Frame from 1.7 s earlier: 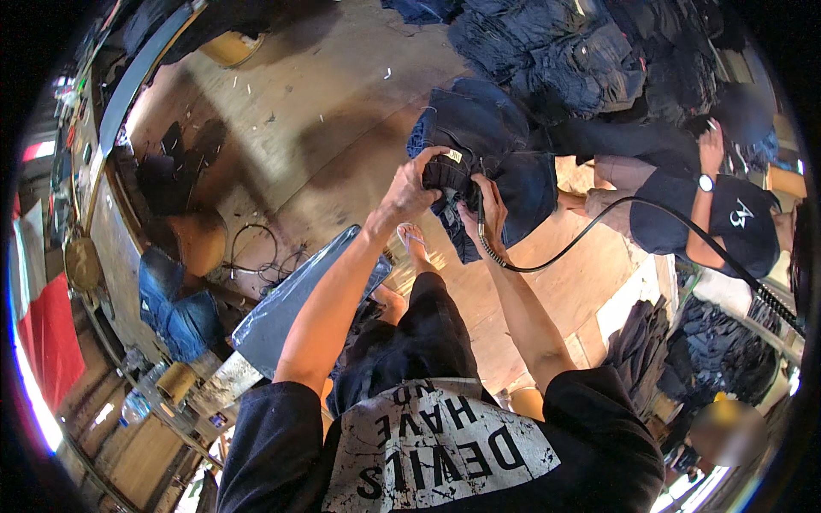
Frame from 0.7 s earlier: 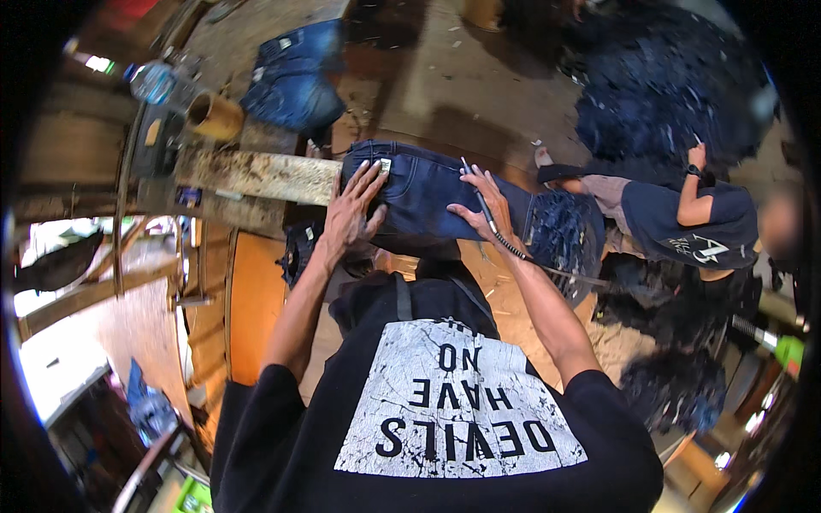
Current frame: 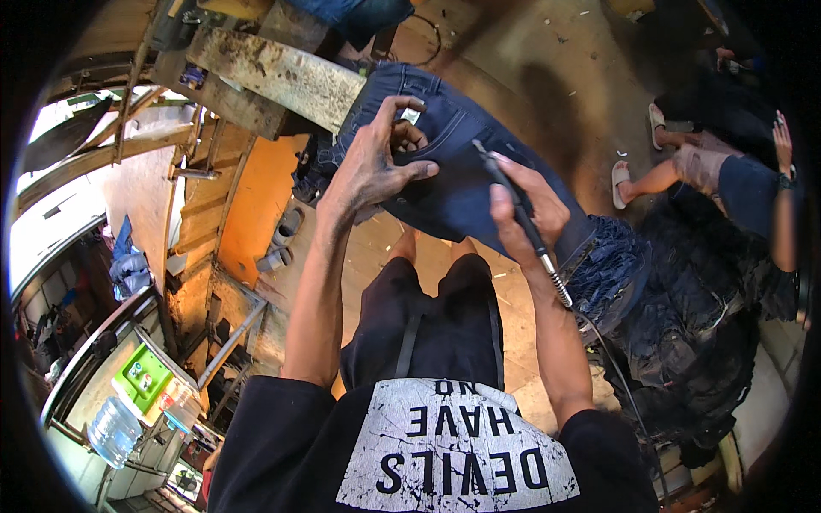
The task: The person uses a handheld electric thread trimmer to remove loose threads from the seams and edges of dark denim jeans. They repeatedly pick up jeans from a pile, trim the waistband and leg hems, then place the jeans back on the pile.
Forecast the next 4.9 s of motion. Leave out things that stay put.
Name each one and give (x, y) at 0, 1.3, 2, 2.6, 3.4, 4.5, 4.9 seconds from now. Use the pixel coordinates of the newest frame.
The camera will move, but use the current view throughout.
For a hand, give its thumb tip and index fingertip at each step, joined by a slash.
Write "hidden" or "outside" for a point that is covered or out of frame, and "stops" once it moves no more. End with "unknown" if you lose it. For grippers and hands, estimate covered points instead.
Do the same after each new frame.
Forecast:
dark blue denim jeans: (462, 160) (466, 148) (472, 147) (476, 144) (475, 142) (455, 169) (453, 167)
black corded thread trimmer: (518, 212) (472, 204) (478, 203) (481, 201) (491, 196) (497, 182) (499, 178)
right hand: (493, 184)/(503, 163) (457, 189)/(454, 164) (462, 189)/(459, 162) (468, 185)/(464, 158) (475, 182)/(475, 156) (482, 169)/(486, 144) (482, 163)/(488, 141)

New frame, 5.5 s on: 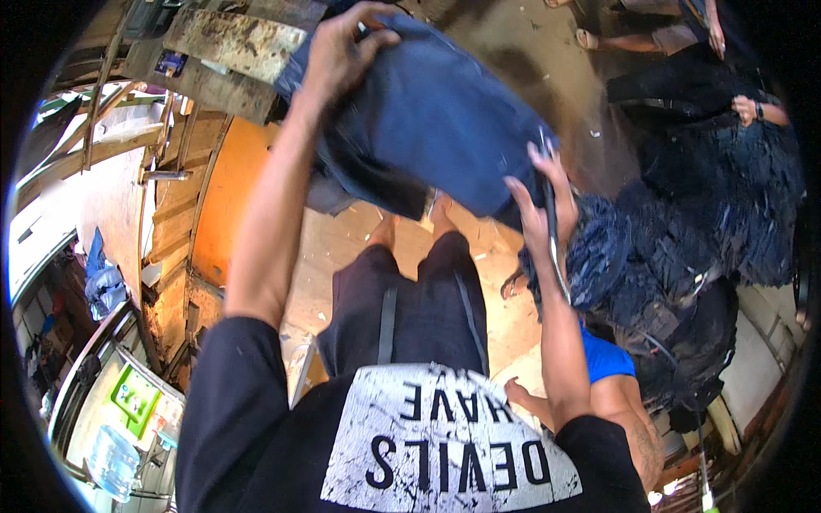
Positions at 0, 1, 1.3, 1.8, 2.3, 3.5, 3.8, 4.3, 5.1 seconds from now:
dark blue denim jeans: (430, 115) (452, 151) (453, 156) (455, 158) (454, 154) (461, 163) (466, 137) (440, 158) (443, 169)
black corded thread trimmer: (550, 205) (557, 220) (552, 221) (554, 213) (558, 206) (561, 226) (575, 210) (550, 237) (538, 246)
left hand: (399, 38)/(390, 16) (525, 106)/(519, 96) (523, 102)/(520, 93) (528, 107)/(523, 95) (525, 105)/(521, 95) (531, 108)/(530, 100) (507, 169)/(458, 148) (476, 219)/(473, 222) (473, 220)/(466, 228)
right hand: (509, 179)/(533, 155) (541, 205)/(535, 190) (536, 206)/(530, 193) (538, 200)/(532, 183) (542, 190)/(539, 172) (547, 213)/(540, 198) (567, 201)/(565, 180) (537, 221)/(533, 204) (526, 232)/(517, 216)

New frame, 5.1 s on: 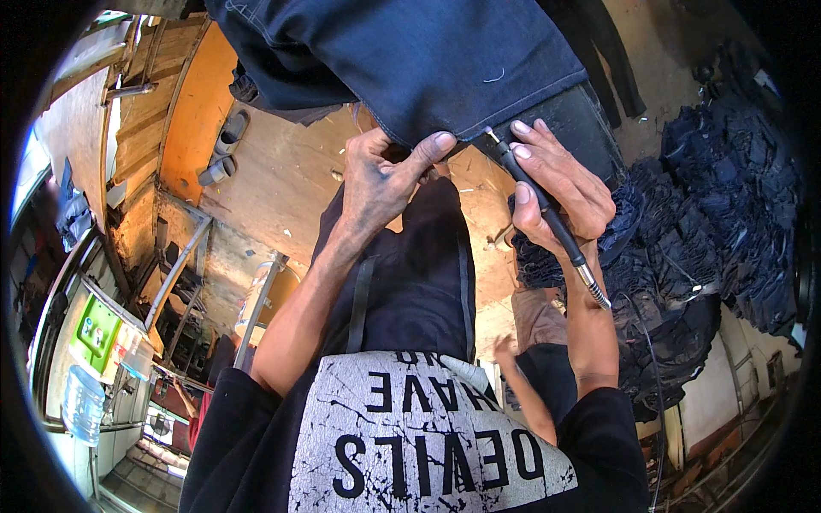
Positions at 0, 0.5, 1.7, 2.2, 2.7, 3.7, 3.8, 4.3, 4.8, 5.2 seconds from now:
dark blue denim jeans: (410, 58) (410, 57) (405, 53) (403, 58) (410, 62) (400, 45) (386, 18) outside (426, 9) (612, 164)
black corded thread trimmer: (541, 203) (550, 198) (575, 180) (575, 181) (551, 196) (556, 203) (618, 181) (574, 82) (583, 122) (681, 233)
left hand: (446, 140)/(436, 152) (448, 141)/(439, 148) (444, 138)/(433, 152) (446, 142)/(437, 151) (448, 140)/(439, 149) (439, 140)/(431, 142) (417, 139)/(403, 120) outside outside (518, 67)/(496, 39)
right hand: (527, 175)/(517, 147) (534, 170)/(531, 138) (562, 155)/(569, 124) (563, 157)/(567, 124) (538, 172)/(533, 142) (556, 171)/(554, 137) (624, 168)/(629, 126) (529, 38)/(582, 27) (585, 99)/(605, 91) (691, 207)/(697, 205)

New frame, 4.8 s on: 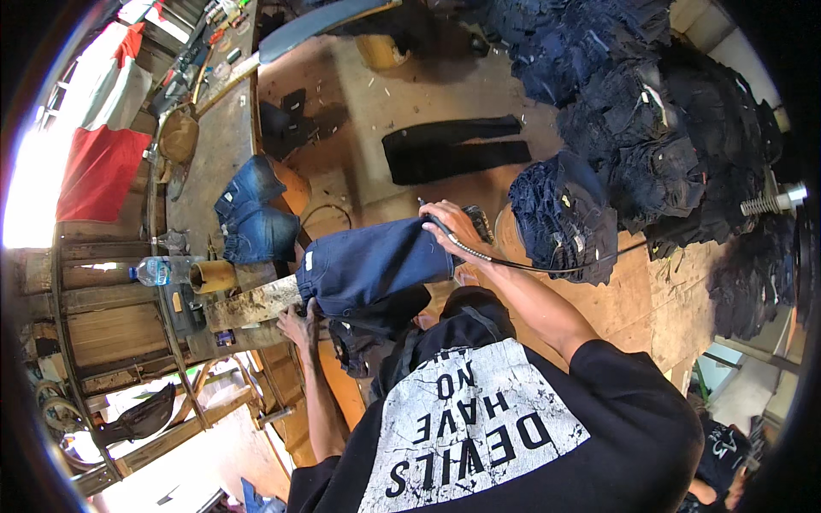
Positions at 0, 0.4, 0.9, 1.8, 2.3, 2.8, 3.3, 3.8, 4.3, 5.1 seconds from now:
dark blue denim jeans: (375, 267) (467, 217) (370, 269) (347, 274) (348, 274) (348, 274) (346, 275) (343, 273) (339, 273) (342, 281)
black corded thread trimmer: (441, 228) (536, 157) (408, 267) (373, 286) (377, 290) (375, 287) (372, 284) (369, 282) stops
left hand: (313, 299)/(291, 302) (409, 249)/(395, 251) (301, 256)/(287, 259) (360, 298)/(330, 303) stops
right hand: (430, 224)/(428, 213) (519, 147)/(517, 141) (404, 272)/(395, 261) (363, 291)/(350, 286) (370, 295)/(355, 292) (368, 293)/(355, 288) (366, 290)/(352, 284) (364, 287)/(350, 282) (360, 286)/(348, 278) (357, 285)/(350, 272)

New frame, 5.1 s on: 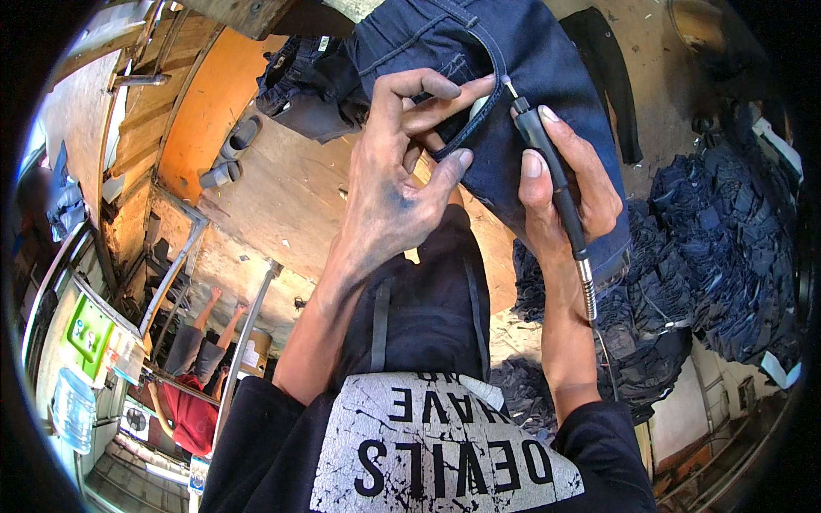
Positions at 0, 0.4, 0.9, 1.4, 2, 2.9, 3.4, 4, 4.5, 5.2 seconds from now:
dark blue denim jeans: (513, 96) (484, 88) (495, 120) (513, 156) (516, 168) (512, 167) (505, 154) (498, 144) (494, 139) (494, 137)
black corded thread trimmer: (552, 173) (605, 261) (603, 267) (569, 292) (565, 292) (579, 286) (588, 281) (579, 284) (582, 282) (593, 281)
left hand: (476, 154)/(442, 90) (392, 4)/outside (545, 230)/(513, 188) (519, 237)/(499, 197) (520, 239)/(499, 198) (518, 239)/(497, 196) (512, 234)/(494, 205) (501, 203)/(493, 192) (502, 205)/(493, 190) (494, 202)/(492, 185)
right hand: (526, 152)/(547, 118) (601, 234)/(614, 200) (593, 242)/(605, 224) (559, 273)/(563, 260) (556, 273)/(558, 259) (569, 265)/(577, 248) (582, 260)/(593, 242) (572, 268)/(575, 252) (574, 265)/(578, 248) (586, 260)/(593, 240)

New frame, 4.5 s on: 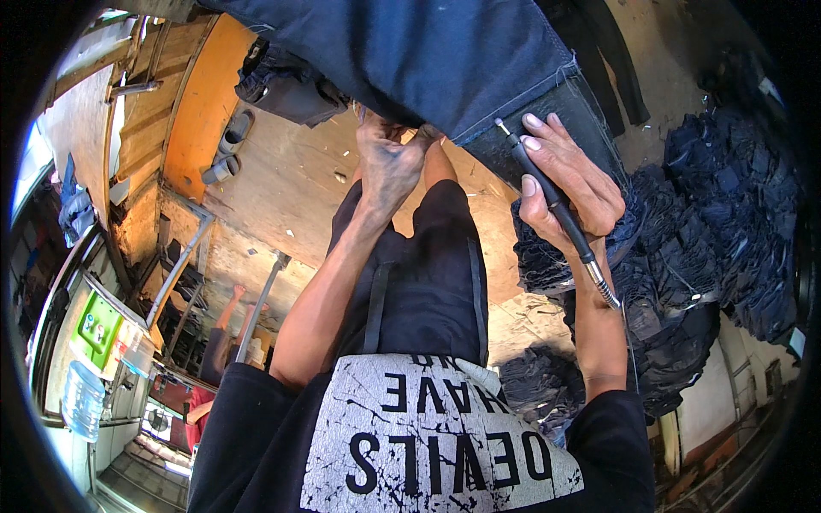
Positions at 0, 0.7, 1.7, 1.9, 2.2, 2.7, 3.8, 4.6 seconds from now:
dark blue denim jeans: (417, 54) (417, 53) (418, 57) (418, 57) (418, 56) (420, 58) (410, 44) outside
black corded thread trimmer: (548, 190) (563, 187) (583, 171) (588, 168) (583, 172) (556, 189) (604, 185) (579, 104)
left hand: (443, 124)/(429, 109) (435, 123)/(428, 103) (431, 123)/(427, 106) (432, 121)/(427, 106) (430, 124)/(428, 109) (434, 125)/(428, 106) (442, 131)/(411, 97) outside
right hand: (534, 171)/(527, 140) (549, 161)/(545, 127) (570, 143)/(576, 111) (573, 139)/(581, 107) (570, 143)/(575, 111) (542, 167)/(538, 134) (599, 159)/(612, 119) (587, 66)/(600, 52)

